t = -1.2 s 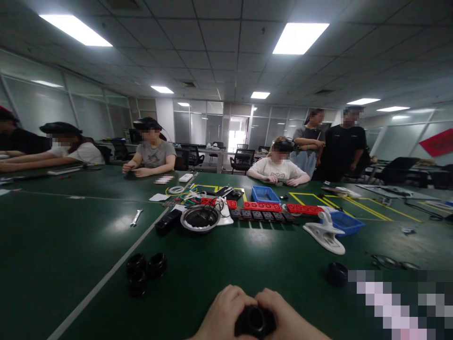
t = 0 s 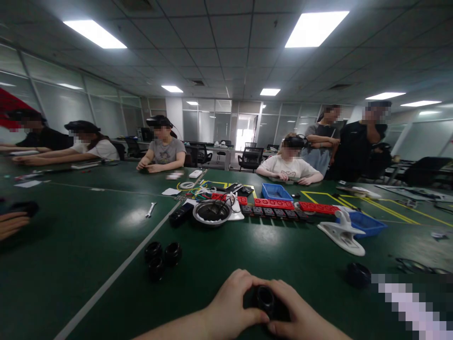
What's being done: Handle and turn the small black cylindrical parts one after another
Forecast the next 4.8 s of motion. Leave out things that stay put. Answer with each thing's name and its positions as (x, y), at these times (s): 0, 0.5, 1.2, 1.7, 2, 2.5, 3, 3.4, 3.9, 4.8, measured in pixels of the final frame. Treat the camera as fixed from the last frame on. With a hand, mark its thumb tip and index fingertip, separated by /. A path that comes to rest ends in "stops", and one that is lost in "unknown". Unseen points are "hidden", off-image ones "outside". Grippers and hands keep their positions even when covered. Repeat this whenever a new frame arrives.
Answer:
small black cylindrical part: (264, 300) (262, 299) (263, 307) (267, 306) (265, 304) (267, 309) (266, 304) (266, 305) (268, 307) (266, 302)
left hand: (265, 324)/(267, 290) (264, 319)/(259, 290) (265, 332)/(261, 299) (270, 337)/(272, 298) (264, 328)/(264, 294) (269, 337)/(269, 303) (267, 326)/(267, 295) (268, 326)/(263, 295) (267, 326)/(271, 296) (266, 321)/(266, 294)
right hand: (268, 329)/(257, 294) (258, 317)/(267, 304) (259, 333)/(268, 310) outside/(265, 310) (263, 328)/(264, 304) outside/(267, 310) (268, 339)/(262, 305) (263, 330)/(271, 310) (275, 338)/(267, 309) (269, 333)/(265, 304)

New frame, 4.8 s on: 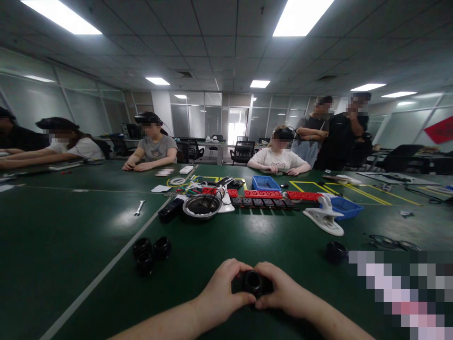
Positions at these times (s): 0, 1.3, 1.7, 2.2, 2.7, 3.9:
left hand: (252, 300)/(252, 276) (251, 297)/(253, 272) (249, 290)/(253, 267) (251, 295)/(254, 274) (251, 294)/(252, 271) (253, 301)/(253, 278)
right hand: (255, 309)/(252, 285) (258, 304)/(246, 283) (246, 300)/(252, 277) (251, 305)/(254, 284) (255, 301)/(252, 283) (250, 313)/(255, 286)

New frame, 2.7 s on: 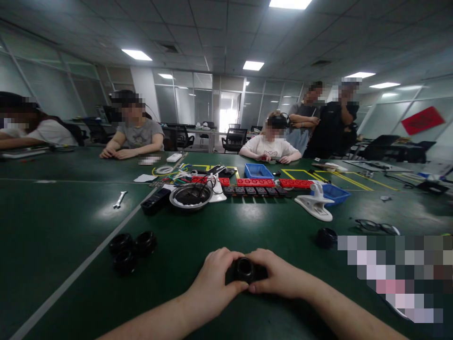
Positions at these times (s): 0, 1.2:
right hand: (248, 293)/(245, 275) (244, 305)/(248, 276)

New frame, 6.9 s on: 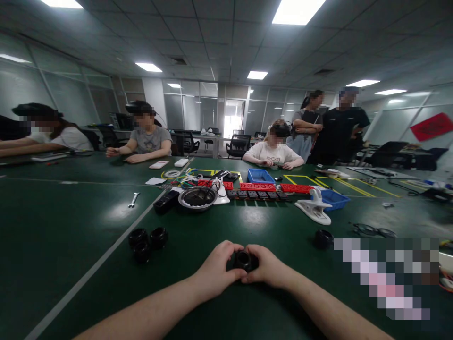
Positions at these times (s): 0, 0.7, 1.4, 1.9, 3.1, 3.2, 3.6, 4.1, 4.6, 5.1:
left hand: (243, 274)/(246, 253) (242, 275)/(246, 255) (241, 280)/(247, 259) (242, 277)/(244, 256) (244, 283)/(245, 260) (245, 286)/(245, 263) (244, 279)/(241, 259) (243, 282)/(241, 260) (242, 283)/(246, 262) (240, 276)/(242, 258)
right hand: (242, 282)/(245, 265) (244, 282)/(244, 265) (249, 286)/(243, 270) (240, 282)/(238, 261) (248, 290)/(244, 272) (247, 292)/(246, 272) (238, 285)/(240, 265) (239, 286)/(247, 269) (249, 291)/(244, 270) (237, 290)/(238, 261)

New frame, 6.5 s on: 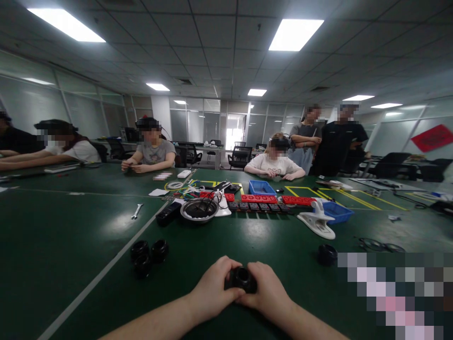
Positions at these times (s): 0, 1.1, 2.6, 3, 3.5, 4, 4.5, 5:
left hand: (239, 296)/(242, 274) (241, 295)/(242, 262) (240, 296)/(241, 273) (241, 297)/(245, 270) (240, 293)/(241, 272) (243, 298)/(245, 274) (241, 295)/(244, 274) (241, 294)/(241, 272)
right hand: (239, 301)/(247, 282) (244, 305)/(239, 277) (243, 301)/(249, 284) (244, 308)/(239, 279) (239, 294)/(245, 279) (249, 303)/(244, 283) (241, 304)/(239, 278) (239, 295)/(246, 283)

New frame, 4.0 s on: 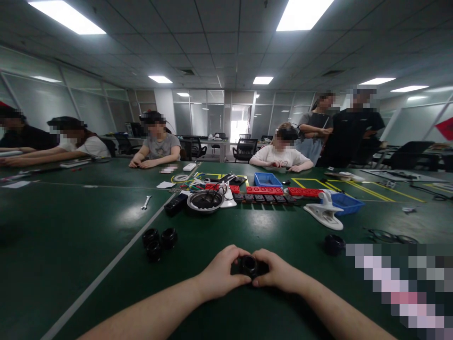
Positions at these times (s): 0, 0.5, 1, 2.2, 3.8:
left hand: (249, 282)/(251, 261) (247, 280)/(249, 260) (247, 278)/(247, 259) (248, 277)/(249, 257) (250, 272)/(247, 256)
right hand: (254, 287)/(250, 269) (247, 288)/(245, 265) (245, 280)/(252, 269) (245, 285)/(245, 262) (370, 255)/(364, 255)

